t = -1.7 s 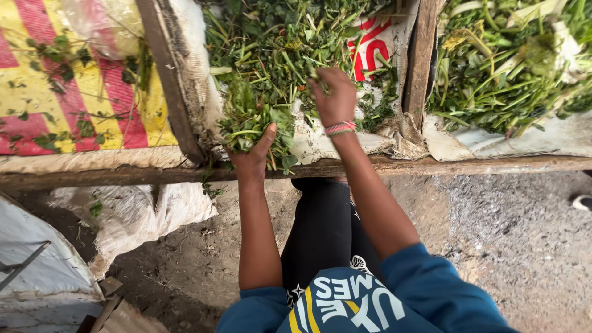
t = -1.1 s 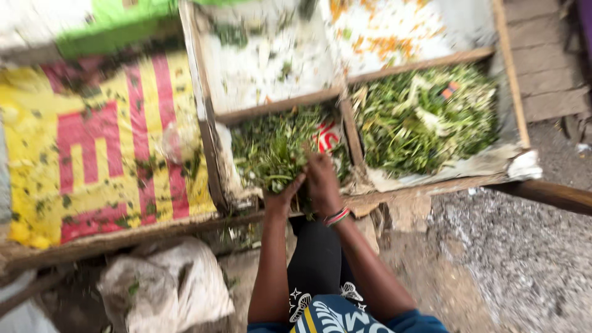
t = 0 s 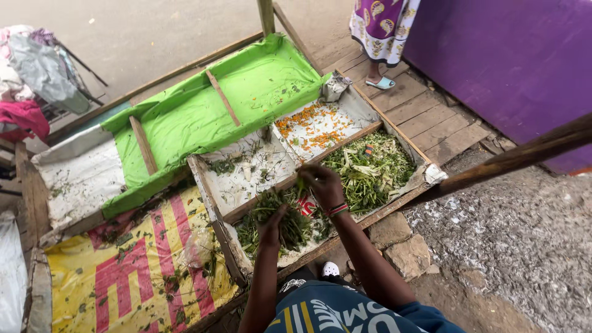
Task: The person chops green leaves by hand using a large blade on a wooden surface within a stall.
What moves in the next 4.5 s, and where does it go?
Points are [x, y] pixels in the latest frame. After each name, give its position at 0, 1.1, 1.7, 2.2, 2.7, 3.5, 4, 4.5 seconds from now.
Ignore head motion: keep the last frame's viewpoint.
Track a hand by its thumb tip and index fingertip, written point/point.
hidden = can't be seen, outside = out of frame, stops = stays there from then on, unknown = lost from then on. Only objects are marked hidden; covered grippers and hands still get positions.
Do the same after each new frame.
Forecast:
bunch of green leafy stems: [280, 217] [287, 200] [335, 209] [385, 231] [459, 235] [533, 197] [564, 180] [585, 184]
left hand: [283, 207]/[274, 197] [295, 199]/[279, 188] [349, 220]/[334, 207] [400, 242]/[394, 232] [473, 244]/[467, 237] [547, 202]/[539, 199] [578, 185]/[568, 179] outside/[584, 174]
right hand: [301, 173]/[299, 168] [318, 195]/[320, 190] [381, 210]/[368, 208] [404, 237]/[383, 237] [476, 242]/[451, 237] [572, 207]/[546, 202] [578, 177]/[554, 179] outside

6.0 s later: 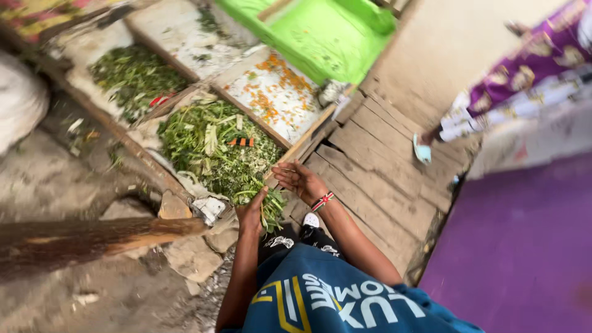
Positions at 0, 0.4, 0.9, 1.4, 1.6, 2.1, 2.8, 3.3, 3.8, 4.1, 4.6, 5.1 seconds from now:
bunch of green leafy stems: [261, 203] [242, 177] [248, 150] [254, 135] [251, 133] [252, 130] [261, 149] [278, 155] [301, 171] [290, 162] [266, 156] [243, 150]
large knife with orange and black handle: [239, 142] [239, 142] [239, 142] [239, 142] [239, 142] [239, 142] [239, 142] [239, 142] [239, 142] [301, 105] [262, 96] [235, 89]
left hand: [264, 190]/[254, 184] [247, 166]/[244, 172] [248, 134]/[241, 168] [251, 121]/[246, 144] [238, 142]/[244, 138] [242, 123]/[241, 132] [254, 140]/[256, 148] [272, 149]/[273, 154] [293, 165]/[297, 171] [283, 155]/[287, 163] [260, 150]/[270, 154] [238, 142]/[239, 151]
right hand: [298, 162]/[281, 166] [293, 119]/[284, 126] [270, 106]/[271, 102] [229, 114]/[230, 113] [227, 111]/[227, 111] [225, 111]/[228, 111] [231, 109]/[234, 112] [268, 151]/[278, 152] [297, 129]/[298, 129] [295, 111]/[296, 101] [252, 99]/[258, 97] [260, 85]/[254, 90]

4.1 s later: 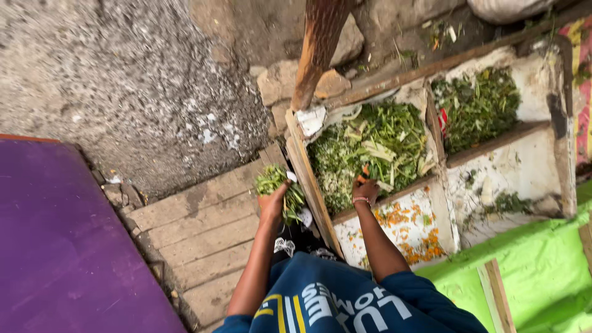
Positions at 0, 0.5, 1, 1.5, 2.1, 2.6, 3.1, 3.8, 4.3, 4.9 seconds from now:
bunch of green leafy stems: [279, 190] [287, 158] [293, 132] [317, 140] [321, 140] [325, 138] [314, 145] [325, 161] [333, 172] [341, 177]
large knife with orange and black handle: [365, 170] [386, 125] [397, 106] [404, 93] [350, 111] [337, 130] [349, 110] [262, 136] [345, 152] [340, 163]
left hand: [287, 183]/[280, 180] [296, 153]/[292, 160] [305, 128]/[294, 122] [330, 135]/[321, 128] [337, 132]/[331, 126] [329, 119]/[327, 128] [314, 125]/[313, 127] [327, 144]/[328, 138] [344, 164]/[341, 155] [355, 166]/[351, 155]
right hand: [355, 174]/[369, 174] [377, 128]/[379, 135] [388, 173]/[383, 155] [387, 129]/[391, 129] [374, 112]/[379, 115] [330, 146]/[337, 143] [339, 158]/[341, 156] [293, 153]/[306, 143] [374, 157]/[374, 152] [371, 162]/[368, 162]

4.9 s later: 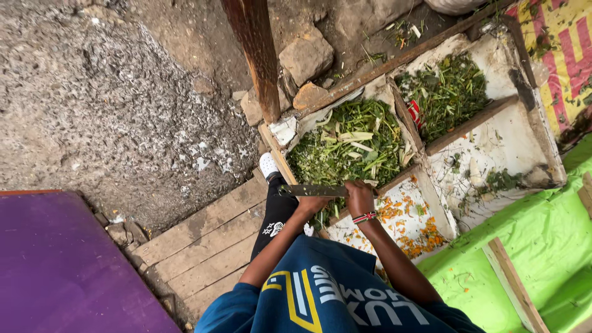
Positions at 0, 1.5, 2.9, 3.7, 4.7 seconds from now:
bunch of green leafy stems: [324, 203] [340, 197] [320, 180] [312, 178] [307, 173]
large knife with orange and black handle: [324, 191] [351, 183] [324, 162] [318, 165] [355, 153]
left hand: [336, 195]/[334, 185] [356, 192]/[349, 185] [333, 176]/[314, 171] [326, 170]/[320, 162] [318, 170]/[308, 169]
right hand: [351, 192]/[348, 191] [369, 192]/[369, 189] [350, 164]/[346, 164] [341, 167]/[338, 164] [367, 158]/[368, 159]

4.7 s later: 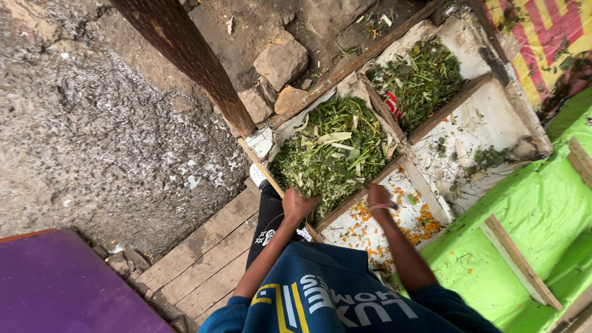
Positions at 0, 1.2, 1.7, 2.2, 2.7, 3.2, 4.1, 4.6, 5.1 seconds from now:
large knife with orange and black handle: [356, 183] [345, 137] [362, 137] [350, 154] [353, 152] [343, 173] [328, 162] [319, 174] [322, 168]
left hand: [319, 198]/[309, 196] [328, 198]/[311, 189] [326, 183]/[319, 179] [322, 177]/[320, 181] [329, 192]/[322, 184] [315, 188]/[310, 183] [318, 192]/[315, 187] [318, 189]/[316, 185] [318, 189]/[310, 188]
right hand: [369, 190]/[369, 190] [335, 167]/[337, 165] [337, 170]/[337, 169] [327, 187]/[326, 179] [330, 185]/[337, 179] [348, 181]/[356, 182] [354, 172]/[350, 175] [345, 175]/[345, 176] [346, 172]/[345, 176]

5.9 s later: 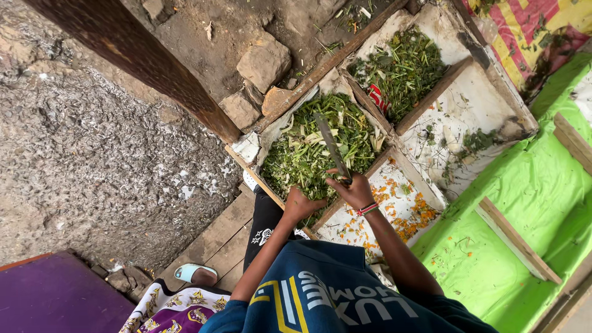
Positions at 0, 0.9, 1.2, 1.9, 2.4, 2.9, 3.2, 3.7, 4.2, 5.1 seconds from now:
bunch of green leafy stems: [313, 200] [313, 202] [308, 204] [285, 202] [291, 207] [301, 206] [299, 207] [303, 218] [309, 219] [304, 204]
large knife with orange and black handle: [334, 153] [335, 161] [358, 168] [453, 125] [410, 151] [341, 156] [339, 157] [300, 208] [306, 205] [316, 188]
left hand: [326, 202]/[321, 191] [325, 208]/[313, 201] [321, 212]/[317, 200] [298, 204]/[293, 199] [306, 200]/[274, 194] [316, 204]/[308, 199] [317, 200]/[314, 191] [312, 208]/[313, 203] [321, 206]/[319, 200] [319, 208]/[316, 194]
right hand: [330, 182]/[331, 175] [328, 174]/[330, 173] [349, 160]/[347, 162] [413, 150]/[415, 153] [383, 177]/[381, 178] [317, 196]/[330, 202] [321, 195]/[333, 203] [332, 198]/[331, 198] [335, 194]/[334, 197] [338, 184]/[337, 188]

